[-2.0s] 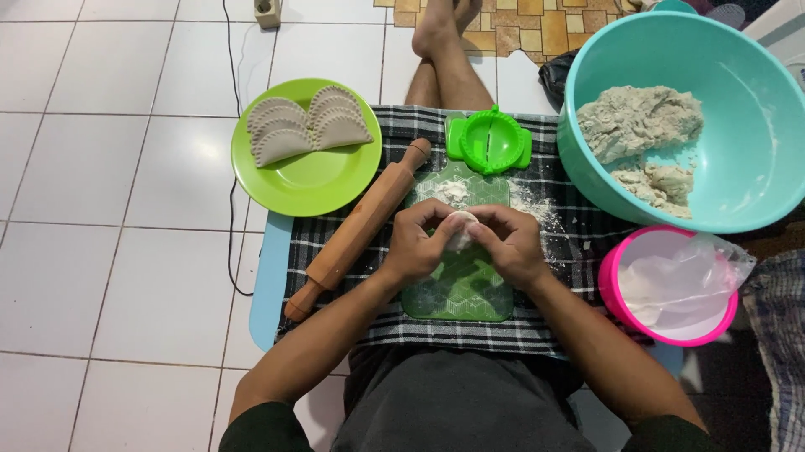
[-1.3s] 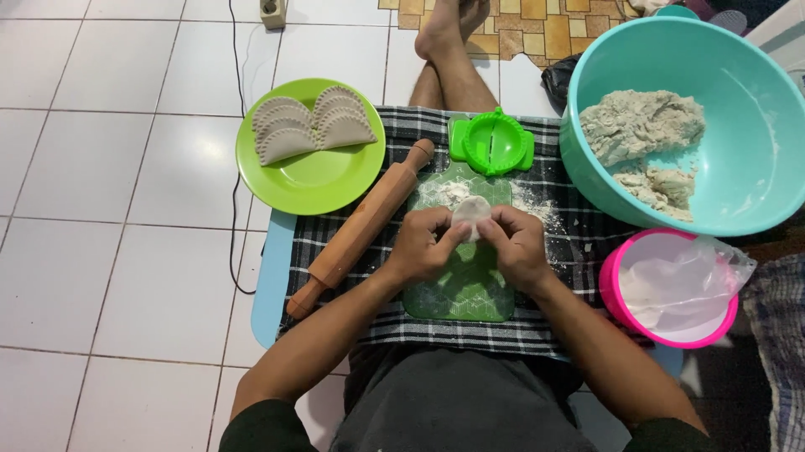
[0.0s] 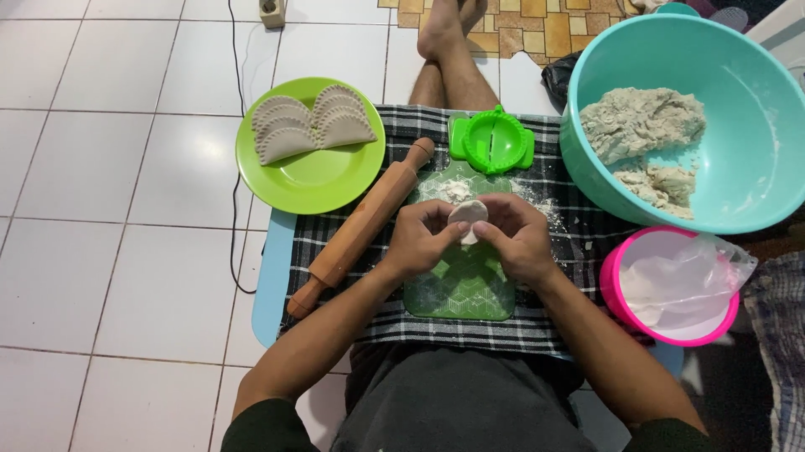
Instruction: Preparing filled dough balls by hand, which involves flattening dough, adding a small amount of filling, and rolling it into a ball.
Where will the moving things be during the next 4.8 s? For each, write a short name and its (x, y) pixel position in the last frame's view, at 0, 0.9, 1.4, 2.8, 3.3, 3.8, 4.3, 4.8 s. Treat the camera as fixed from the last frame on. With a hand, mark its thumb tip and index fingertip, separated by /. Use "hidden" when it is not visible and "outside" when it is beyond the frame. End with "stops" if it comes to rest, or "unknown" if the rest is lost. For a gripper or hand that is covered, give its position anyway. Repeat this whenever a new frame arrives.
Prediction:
small white dough piece: (469, 218) (476, 215) (483, 217) (429, 233) (448, 218) (466, 219) stops
left hand: (468, 221)/(466, 217) (463, 212)/(461, 200) (473, 225)/(475, 202) (429, 192)/(443, 240) (466, 218)/(472, 200) (469, 218)/(472, 207) (469, 218)/(470, 208) (465, 212)/(463, 218)
right hand: (474, 219)/(476, 200) (473, 220)/(478, 206) (483, 219)/(485, 206) (455, 246)/(463, 219) (454, 248)/(471, 215) (469, 230)/(480, 199) (468, 226)/(473, 221) (474, 223)/(465, 222)

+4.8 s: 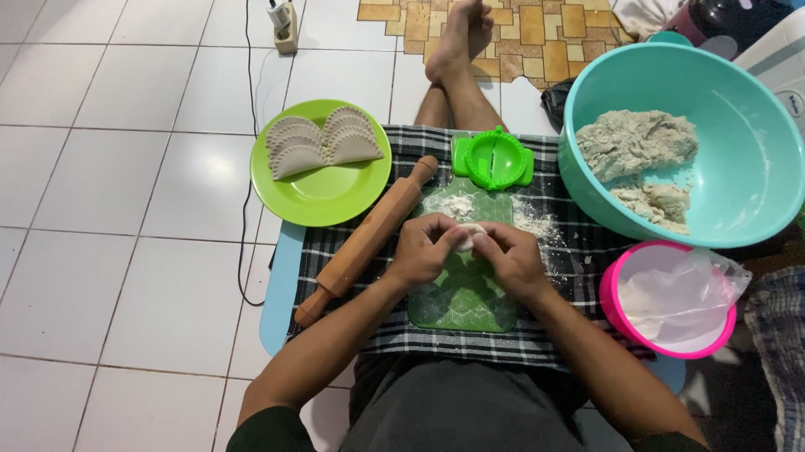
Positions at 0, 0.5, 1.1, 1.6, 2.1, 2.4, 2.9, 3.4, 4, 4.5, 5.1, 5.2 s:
small white dough piece: (469, 235) (474, 234) (474, 227) (472, 239) (473, 232) (473, 233) (462, 248) (447, 245) (429, 241) (449, 231) (456, 237) (466, 234)
left hand: (466, 224)/(465, 231) (465, 226)/(467, 224) (471, 233)/(468, 232) (469, 226)/(472, 225) (469, 234)/(470, 220) (467, 231)/(469, 219) (469, 227)/(479, 227) (460, 226)/(447, 242) (471, 242)/(446, 242) (469, 236)/(473, 217) (477, 235)/(475, 217) (471, 227)/(472, 210)
right hand: (475, 235)/(466, 234) (464, 239)/(466, 244) (474, 232)/(474, 236) (470, 238)/(470, 229) (474, 232)/(473, 227) (470, 236)/(472, 225) (462, 249)/(465, 240) (456, 257)/(462, 225) (465, 245)/(467, 229) (496, 223)/(498, 241) (456, 253)/(474, 247) (463, 246)/(472, 242)

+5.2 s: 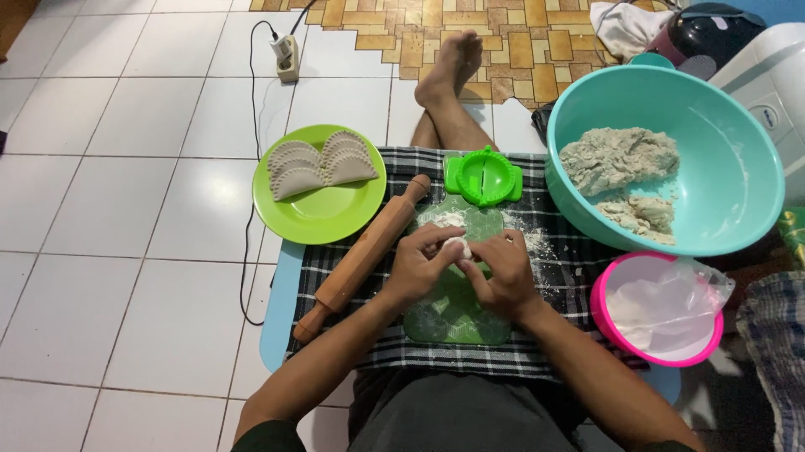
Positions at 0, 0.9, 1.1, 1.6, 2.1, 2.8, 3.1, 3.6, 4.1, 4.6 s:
small white dough piece: (457, 249) (461, 246) (458, 245) (457, 256) (455, 261) (469, 237) stops
left hand: (461, 242)/(461, 225) (471, 249)/(464, 238) (461, 240)/(459, 240) (468, 251)/(468, 262) (470, 260)/(458, 266) (470, 239)/(470, 225) (469, 241)/(467, 239) (462, 240)/(460, 240) (467, 247)/(461, 235) (468, 249)/(466, 236)
right hand: (454, 260)/(463, 256) (459, 255)/(461, 235) (455, 263)/(463, 231) (450, 265)/(460, 241) (449, 268)/(455, 244) (474, 242)/(472, 231) (472, 244)/(470, 241) (471, 244)/(468, 250) (477, 240)/(471, 251) (475, 238)/(474, 244)

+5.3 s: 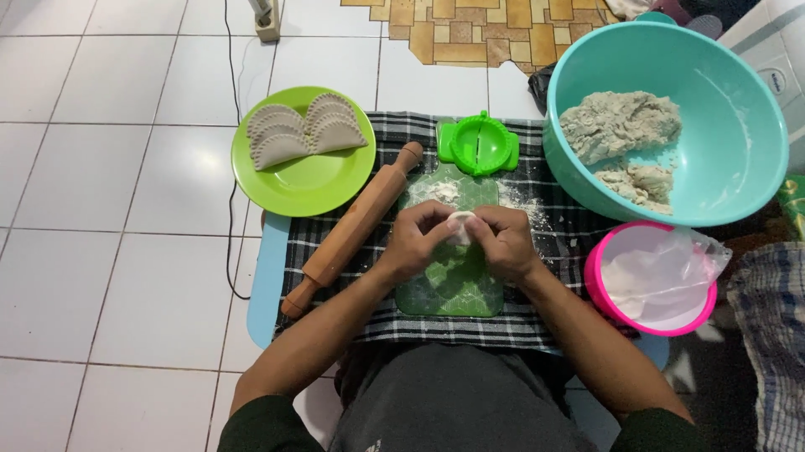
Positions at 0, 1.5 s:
right hand: (469, 213)/(467, 234) (460, 223)/(462, 198)

